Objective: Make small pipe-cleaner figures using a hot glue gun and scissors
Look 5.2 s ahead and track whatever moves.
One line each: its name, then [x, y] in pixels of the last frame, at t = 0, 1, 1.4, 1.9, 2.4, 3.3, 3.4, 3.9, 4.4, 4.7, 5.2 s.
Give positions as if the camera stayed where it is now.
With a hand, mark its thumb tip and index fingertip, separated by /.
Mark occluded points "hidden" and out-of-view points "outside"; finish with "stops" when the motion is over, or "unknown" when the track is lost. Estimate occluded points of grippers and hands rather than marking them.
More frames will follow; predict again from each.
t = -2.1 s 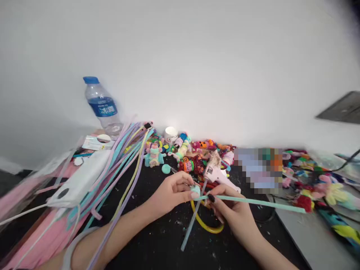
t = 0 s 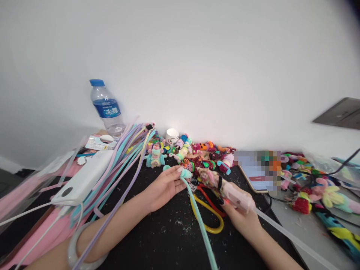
mint green coiled pipe-cleaner piece: [185, 174] [187, 178] [187, 178] [187, 178] [187, 179] [187, 182] [187, 182] [187, 178] [188, 177] [189, 180] [179, 167]
pink hot glue gun: [231, 193] [216, 197] [219, 196] [221, 195] [222, 195] [223, 195] [223, 195] [224, 177] [216, 173] stops
left hand: [183, 170]/[185, 170] [185, 173]/[187, 172] [185, 173]/[186, 172] [184, 174]/[187, 171] [186, 175]/[189, 171] [186, 175]/[190, 173] [187, 176]/[190, 173] [184, 173]/[187, 169] [186, 173]/[186, 167] [189, 176]/[189, 170] [177, 163]/[179, 161]
right hand: [221, 198]/[218, 194] [212, 204]/[216, 209] [214, 203]/[213, 204] [215, 202]/[214, 204] [216, 201]/[212, 200] [217, 200]/[213, 200] [217, 200]/[214, 200] [223, 187]/[224, 173] [206, 207]/[197, 198] [193, 210]/[181, 203] [180, 188]/[175, 187]

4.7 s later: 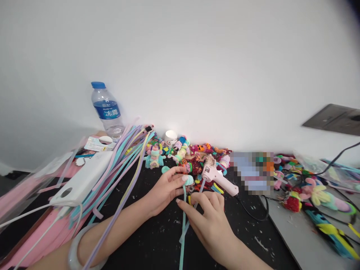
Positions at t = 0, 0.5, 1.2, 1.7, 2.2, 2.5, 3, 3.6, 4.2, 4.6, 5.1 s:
mint green coiled pipe-cleaner piece: [188, 180] [178, 168] [182, 171] [189, 183] [190, 195] [190, 198] [190, 203] [187, 176] [184, 175] [188, 183] [189, 184]
left hand: [187, 176]/[187, 171] [176, 164]/[177, 162] [179, 167]/[178, 163] [187, 178]/[188, 170] [189, 189]/[190, 177] [189, 193]/[190, 179] [190, 201]/[193, 183] [184, 175]/[185, 168] [184, 174]/[183, 170] [186, 184]/[185, 180] [187, 183]/[185, 184]
right hand: [191, 208]/[180, 202] [179, 188]/[174, 187] [194, 169]/[193, 170] [196, 171]/[197, 172] [191, 176]/[192, 177] [190, 179]/[191, 183] [190, 187]/[186, 187] [195, 168]/[194, 168] [194, 171]/[195, 172] [195, 173]/[197, 175] [194, 175]/[195, 175]

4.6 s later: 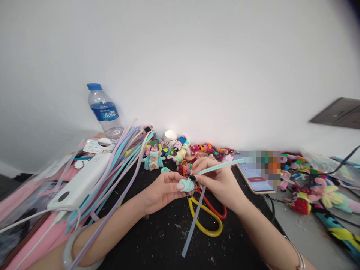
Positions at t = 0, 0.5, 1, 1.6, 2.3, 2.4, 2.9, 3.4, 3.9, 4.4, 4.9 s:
mint green coiled pipe-cleaner piece: [187, 185] [187, 187] [185, 182] [188, 192] [190, 200] [190, 203] [189, 203] [189, 194] [189, 199] [188, 201] [187, 184]
left hand: [184, 187]/[184, 182] [185, 185]/[184, 186] [185, 180]/[183, 180] [189, 191]/[186, 188] [190, 203]/[185, 196] [191, 208]/[186, 199] [188, 208]/[188, 200] [186, 189]/[187, 191] [187, 196]/[189, 193] [186, 199]/[191, 197] [182, 178]/[187, 182]
right hand: [194, 175]/[195, 177] [193, 177]/[194, 177] [191, 178]/[193, 179] [188, 181]/[193, 183] [191, 192]/[196, 198] [190, 196]/[194, 202] [188, 192]/[195, 193] [190, 185]/[194, 192] [189, 185]/[192, 188] [185, 187]/[192, 185] [191, 171]/[193, 171]

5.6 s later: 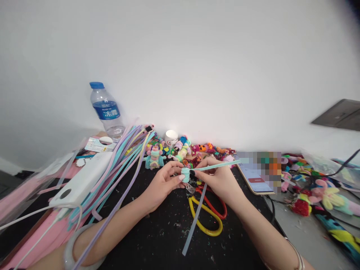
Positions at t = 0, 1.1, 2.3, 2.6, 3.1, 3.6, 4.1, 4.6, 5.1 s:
mint green coiled pipe-cleaner piece: [185, 175] [185, 176] [181, 169] [183, 173] [184, 172] [186, 174] [189, 179] stops
pink hot glue gun: hidden hidden [213, 172] [214, 173] [213, 180] [237, 196] [223, 198] [223, 198] [225, 195]
left hand: [185, 176]/[184, 168] [185, 176]/[184, 173] [179, 169]/[179, 162] [183, 173]/[182, 165] [182, 173]/[181, 164] [186, 174]/[184, 169] [187, 179]/[187, 173] stops
right hand: [194, 170]/[197, 172] [194, 174]/[197, 178] [225, 182]/[223, 165] [222, 186]/[221, 172] [221, 190]/[222, 173] [223, 201]/[219, 193] [217, 204]/[217, 208] [217, 204]/[215, 206] [218, 201]/[216, 205]

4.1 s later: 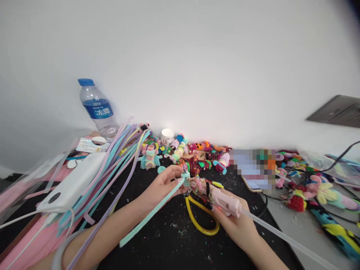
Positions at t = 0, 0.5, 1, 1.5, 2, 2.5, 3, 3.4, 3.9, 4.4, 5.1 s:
pink hot glue gun: [219, 197] [220, 197] [221, 194] [224, 192] [225, 191] [225, 190] [228, 189] [229, 172] [215, 169] stops
left hand: [183, 179]/[183, 173] [183, 177]/[183, 173] [184, 178]/[183, 172] [184, 180]/[183, 172] [182, 180]/[183, 172] [182, 181]/[182, 172] [182, 185]/[183, 174] [182, 180]/[182, 171] [179, 175]/[181, 171] [181, 175]/[182, 171] [186, 185]/[185, 174]
right hand: [213, 204]/[214, 207] [214, 203]/[212, 205] [214, 200]/[213, 204] [214, 199]/[208, 190] [215, 199]/[214, 203] [216, 198]/[218, 209] [217, 195]/[215, 195] [227, 184]/[230, 170] [203, 195]/[198, 181] [201, 189]/[196, 185] [204, 187]/[201, 190]

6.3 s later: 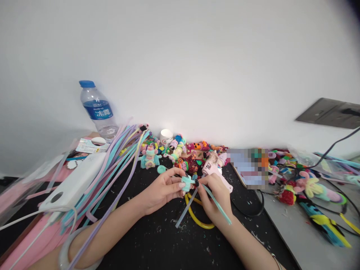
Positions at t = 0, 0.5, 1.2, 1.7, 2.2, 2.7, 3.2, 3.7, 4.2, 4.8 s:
mint green coiled pipe-cleaner piece: [186, 183] [185, 180] [185, 180] [187, 181] [188, 182] [188, 182] [188, 182] [179, 170] stops
pink hot glue gun: [212, 167] [212, 167] [212, 167] [212, 167] [212, 167] [212, 167] [212, 167] [212, 167] [211, 167] [214, 182]
left hand: [185, 184]/[184, 177] [187, 184]/[184, 174] [187, 186]/[183, 175] [187, 185]/[188, 175] [188, 186]/[190, 178] [187, 183]/[188, 177] [185, 181]/[188, 179] [177, 169]/[177, 163] stops
right hand: [200, 183]/[197, 187] [197, 186]/[194, 188] [196, 189]/[193, 189] [195, 189]/[192, 191] [196, 188]/[194, 193] [196, 187]/[194, 190] [193, 193]/[191, 195] [214, 179]/[218, 162] [216, 178]/[219, 167] [210, 188]/[206, 181]

